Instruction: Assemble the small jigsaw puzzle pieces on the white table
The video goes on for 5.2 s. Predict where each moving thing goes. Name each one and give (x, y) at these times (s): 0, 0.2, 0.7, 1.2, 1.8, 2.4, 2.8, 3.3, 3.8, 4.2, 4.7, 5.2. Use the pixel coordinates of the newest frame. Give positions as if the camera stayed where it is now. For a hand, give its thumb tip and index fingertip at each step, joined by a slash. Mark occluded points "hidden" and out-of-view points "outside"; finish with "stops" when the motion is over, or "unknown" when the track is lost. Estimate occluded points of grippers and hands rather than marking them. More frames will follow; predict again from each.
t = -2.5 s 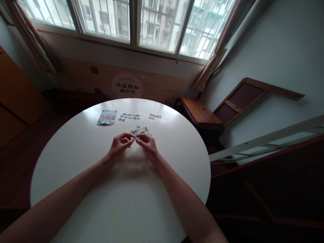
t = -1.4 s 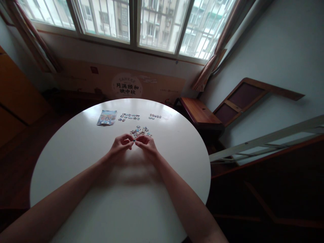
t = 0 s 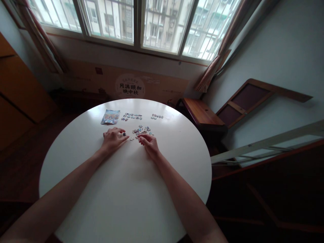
small dark blue jigsaw piece: (124, 134) (122, 135) (123, 134) (127, 130) (129, 127) (131, 124) (132, 119) stops
left hand: (127, 136)/(125, 133) (125, 136)/(125, 134) (124, 136)/(127, 135) (129, 137)/(130, 132) (131, 138)/(131, 130) (134, 133)/(132, 126) (137, 127)/(132, 122) (137, 127)/(132, 122) (130, 126)/(130, 121) (133, 138)/(133, 134) (133, 139)/(131, 138) (135, 138)/(136, 137)
right hand: (140, 137)/(137, 137) (140, 137)/(137, 137) (140, 137)/(138, 137) (140, 137)/(138, 137) (141, 137)/(139, 136) (141, 137)/(139, 136) (141, 138)/(139, 136) (141, 137)/(139, 136) (147, 135)/(144, 133) (149, 135)/(147, 133) (149, 136)/(146, 134) (146, 137)/(143, 135)

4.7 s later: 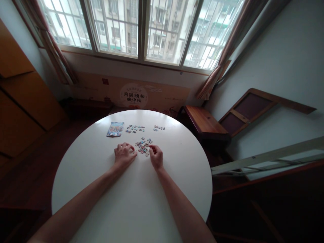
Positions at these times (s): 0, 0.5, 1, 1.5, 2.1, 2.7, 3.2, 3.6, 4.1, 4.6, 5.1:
small pale jigsaw piece: (135, 152) (138, 150) (142, 151) stops
small blue patterned jigsaw piece: (149, 146) (148, 148) (144, 150) stops
left hand: (136, 152)/(134, 150) (138, 150)/(139, 150) (140, 153)/(143, 152) (140, 152)/(142, 151) stops
right hand: (151, 149)/(148, 146) (148, 150)/(146, 147) (144, 150)/(142, 150) stops

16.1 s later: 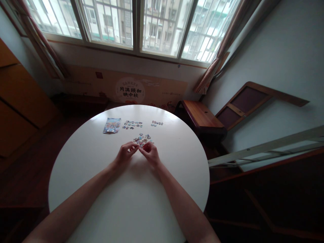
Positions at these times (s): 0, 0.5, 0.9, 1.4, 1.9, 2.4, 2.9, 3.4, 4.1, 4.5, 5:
small pale jigsaw piece: (138, 147) (138, 147) (138, 147) (139, 147) (139, 147) (139, 146) (145, 154) (143, 152) (139, 146) stops
left hand: (138, 148)/(139, 148) (138, 148)/(139, 148) (138, 148)/(139, 148) (139, 148)/(139, 148) (138, 148)/(139, 148) (139, 148)/(140, 143) (143, 156)/(146, 151) (141, 154)/(143, 151) (140, 149)/(140, 143) (140, 148)/(140, 143) (139, 149)/(139, 149)
right hand: (139, 149)/(143, 148) (140, 149)/(144, 149) (140, 149)/(144, 148) (140, 149)/(143, 147) (140, 149)/(142, 146) (142, 147)/(142, 146) (147, 144)/(145, 143) (146, 145)/(144, 144) (142, 147)/(141, 146) (142, 146)/(142, 147) (139, 148)/(141, 146)

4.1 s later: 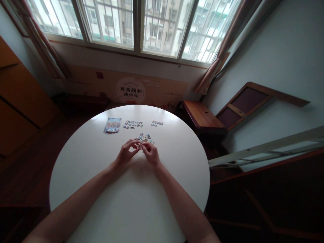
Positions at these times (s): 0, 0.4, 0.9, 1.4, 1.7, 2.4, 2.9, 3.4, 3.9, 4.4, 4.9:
left hand: (140, 148)/(140, 143) (140, 148)/(140, 143) (139, 149)/(139, 149) (139, 149)/(140, 150) (139, 150)/(140, 150) (140, 147)/(141, 145) stops

